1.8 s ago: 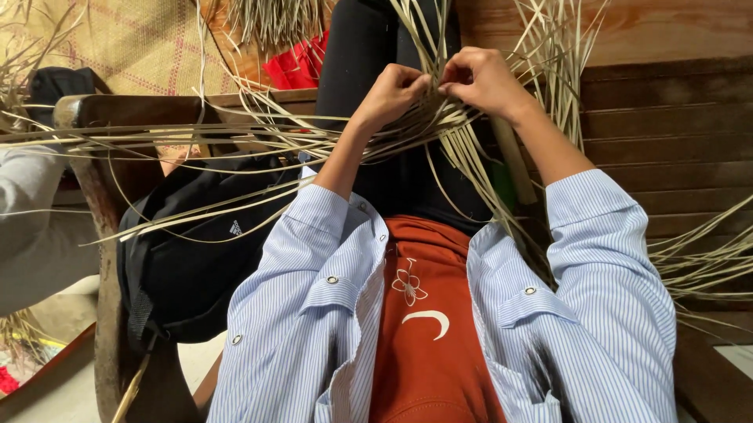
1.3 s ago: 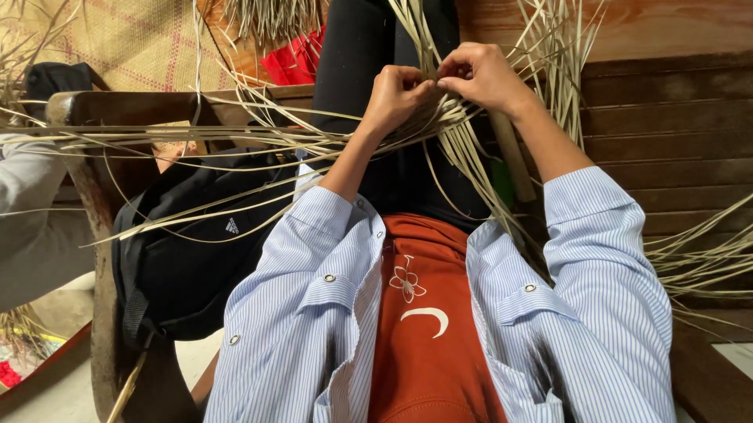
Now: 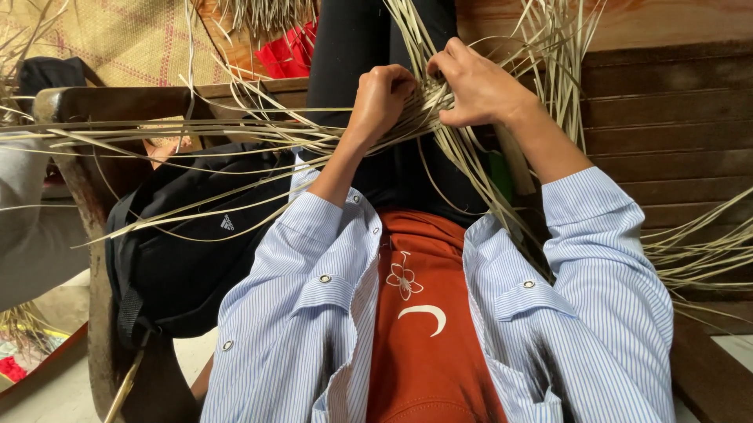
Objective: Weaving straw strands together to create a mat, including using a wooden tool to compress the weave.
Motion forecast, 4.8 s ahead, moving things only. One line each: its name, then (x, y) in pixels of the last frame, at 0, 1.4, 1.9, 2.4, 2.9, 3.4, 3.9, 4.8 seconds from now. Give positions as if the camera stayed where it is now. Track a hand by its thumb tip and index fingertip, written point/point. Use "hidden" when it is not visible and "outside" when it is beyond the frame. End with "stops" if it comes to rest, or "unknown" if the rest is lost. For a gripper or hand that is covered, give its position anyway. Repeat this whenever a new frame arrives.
left hand: (406, 87)/(416, 86) (430, 95)/(418, 75) (418, 93)/(408, 86) (417, 86)/(409, 89) (424, 78)/(402, 88) (428, 81)/(427, 79) (435, 85)/(436, 77) (425, 80)/(406, 87)
right hand: (445, 115)/(433, 74) (442, 101)/(437, 71) (444, 103)/(439, 73) (440, 104)/(440, 79) (440, 104)/(439, 76) (440, 105)/(439, 72) (447, 94)/(434, 74) (430, 99)/(433, 94)

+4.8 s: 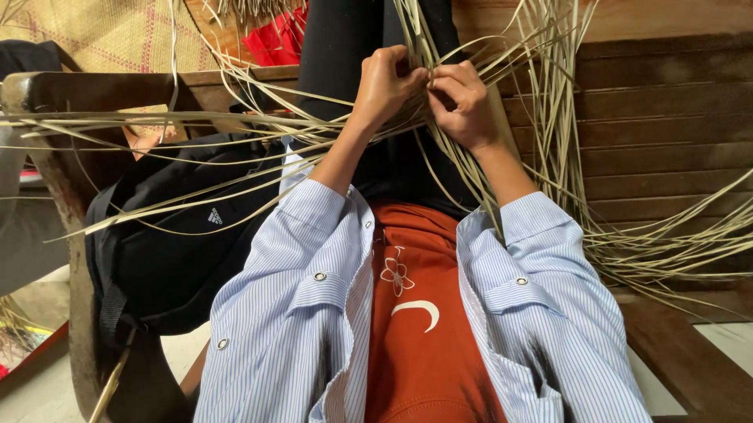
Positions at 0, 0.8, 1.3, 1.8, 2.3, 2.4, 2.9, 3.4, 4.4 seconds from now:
left hand: (421, 69)/(401, 76) (417, 68)/(408, 55) (425, 64)/(407, 49) (422, 63)/(405, 40) (421, 70)/(403, 38) (420, 69)/(405, 39) (420, 70)/(413, 38) (422, 67)/(407, 41) (430, 67)/(405, 45)
right hand: (427, 89)/(429, 84) (425, 100)/(429, 96) (484, 164)/(495, 142) (652, 159)/(727, 179) (448, 67)/(442, 61) (441, 67)/(441, 61) (426, 51)/(422, 47) (439, 86)/(438, 81) (631, 144)/(719, 151)

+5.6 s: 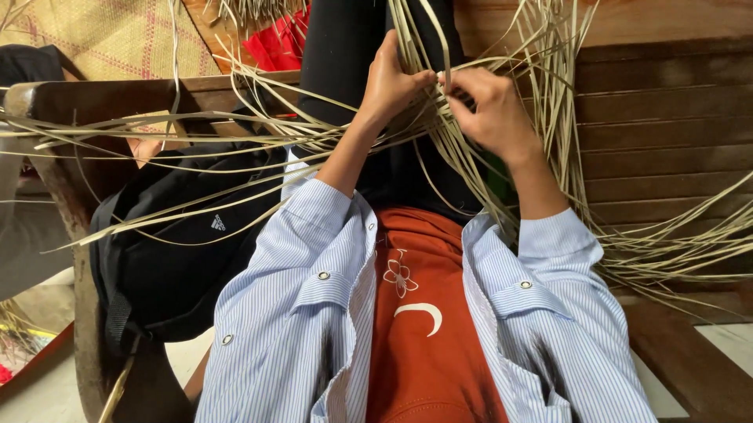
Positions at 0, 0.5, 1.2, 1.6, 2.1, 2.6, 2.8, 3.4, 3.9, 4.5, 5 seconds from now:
partly woven bunch of straw strands: (439, 98) (440, 98) (436, 97) (423, 98) (422, 99) (427, 99) (427, 99) (425, 97) (423, 96) (431, 103) (426, 103)
left hand: (435, 73)/(413, 48) (441, 73)/(417, 44) (407, 84)/(406, 82) (400, 100)/(405, 67) (402, 105)/(405, 65) (412, 98)/(404, 69) (415, 96)/(406, 83) (409, 81)/(404, 84) (412, 83)/(410, 83) (420, 85)/(416, 78) (414, 77)/(410, 85)
right hand: (450, 94)/(443, 86) (456, 135)/(453, 138) (458, 121)/(473, 95) (410, 139)/(418, 101) (417, 130)/(423, 108) (427, 128)/(427, 105) (427, 128)/(426, 105) (427, 128)/(423, 108) (425, 129)/(420, 108) (416, 64)/(414, 51) (427, 95)/(434, 90)

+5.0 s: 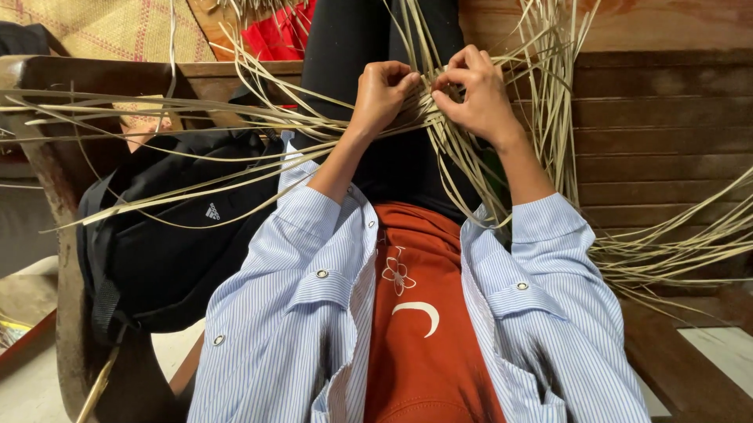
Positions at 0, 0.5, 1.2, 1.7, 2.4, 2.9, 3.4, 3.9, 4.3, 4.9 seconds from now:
partly woven bunch of straw strands: (431, 100) (435, 95) (431, 96) (434, 92) (433, 98) (440, 94) stops
left hand: (420, 74)/(416, 81) (416, 75)/(407, 89) (413, 84)/(413, 79) (412, 83)/(414, 77) (419, 80)/(416, 77) (416, 78)/(407, 64) (421, 75)/(414, 65) (415, 83)/(414, 80) (420, 81)/(418, 90) (415, 97)/(411, 106)
right hand: (432, 92)/(439, 87) (551, 156)/(551, 145) (416, 55)/(412, 54) (404, 54)/(412, 45) (421, 86)/(427, 53) (446, 119)/(451, 119) (576, 206)/(672, 207) (422, 135)/(455, 84) (429, 129)/(449, 89) (429, 124)/(449, 94)

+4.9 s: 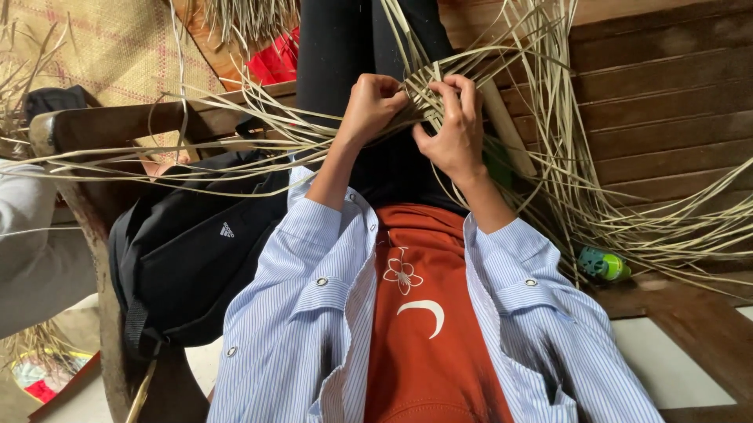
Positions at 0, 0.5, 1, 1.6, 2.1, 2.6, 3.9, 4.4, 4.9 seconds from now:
left hand: (401, 96)/(398, 106) (422, 96)/(395, 102) (417, 118)/(402, 116) (420, 114)/(400, 120) (405, 115)/(395, 118) (417, 114)/(398, 118) (406, 128)/(403, 105) (408, 124)/(404, 109) (421, 124)/(404, 130)
right hand: (418, 121)/(431, 88) (421, 116)/(434, 86) (423, 124)/(442, 114) (429, 123)/(433, 128) (406, 103)/(421, 103) (403, 86)/(413, 79) (407, 93)/(422, 59) (411, 95)/(428, 61) (428, 124)/(451, 85)

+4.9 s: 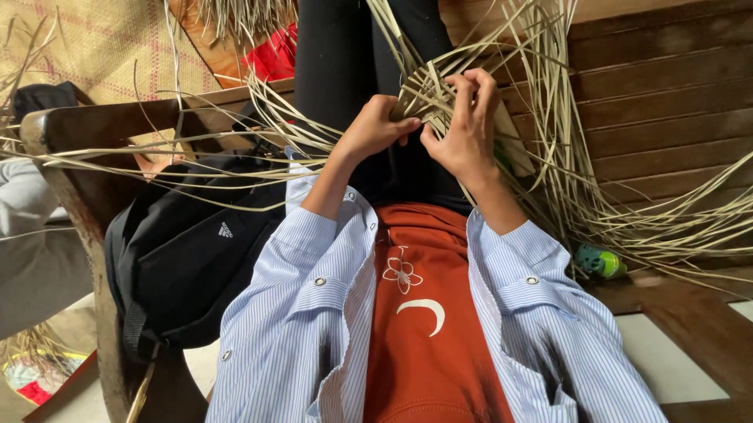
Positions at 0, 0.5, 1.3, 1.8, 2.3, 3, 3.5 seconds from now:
partly woven bunch of straw strands: (428, 96) (426, 100) (423, 97) (422, 100) (425, 102) (416, 104) (417, 108)
left hand: (421, 123)/(404, 130) (418, 132)/(403, 140) (414, 127)/(398, 134) (412, 130)/(396, 137) (410, 138)/(395, 147) (397, 144)/(386, 134) (295, 203)/(260, 139)
right hand: (428, 123)/(452, 84) (425, 153)/(462, 105) (409, 122)/(443, 70) (489, 1)/(490, 6) unknown

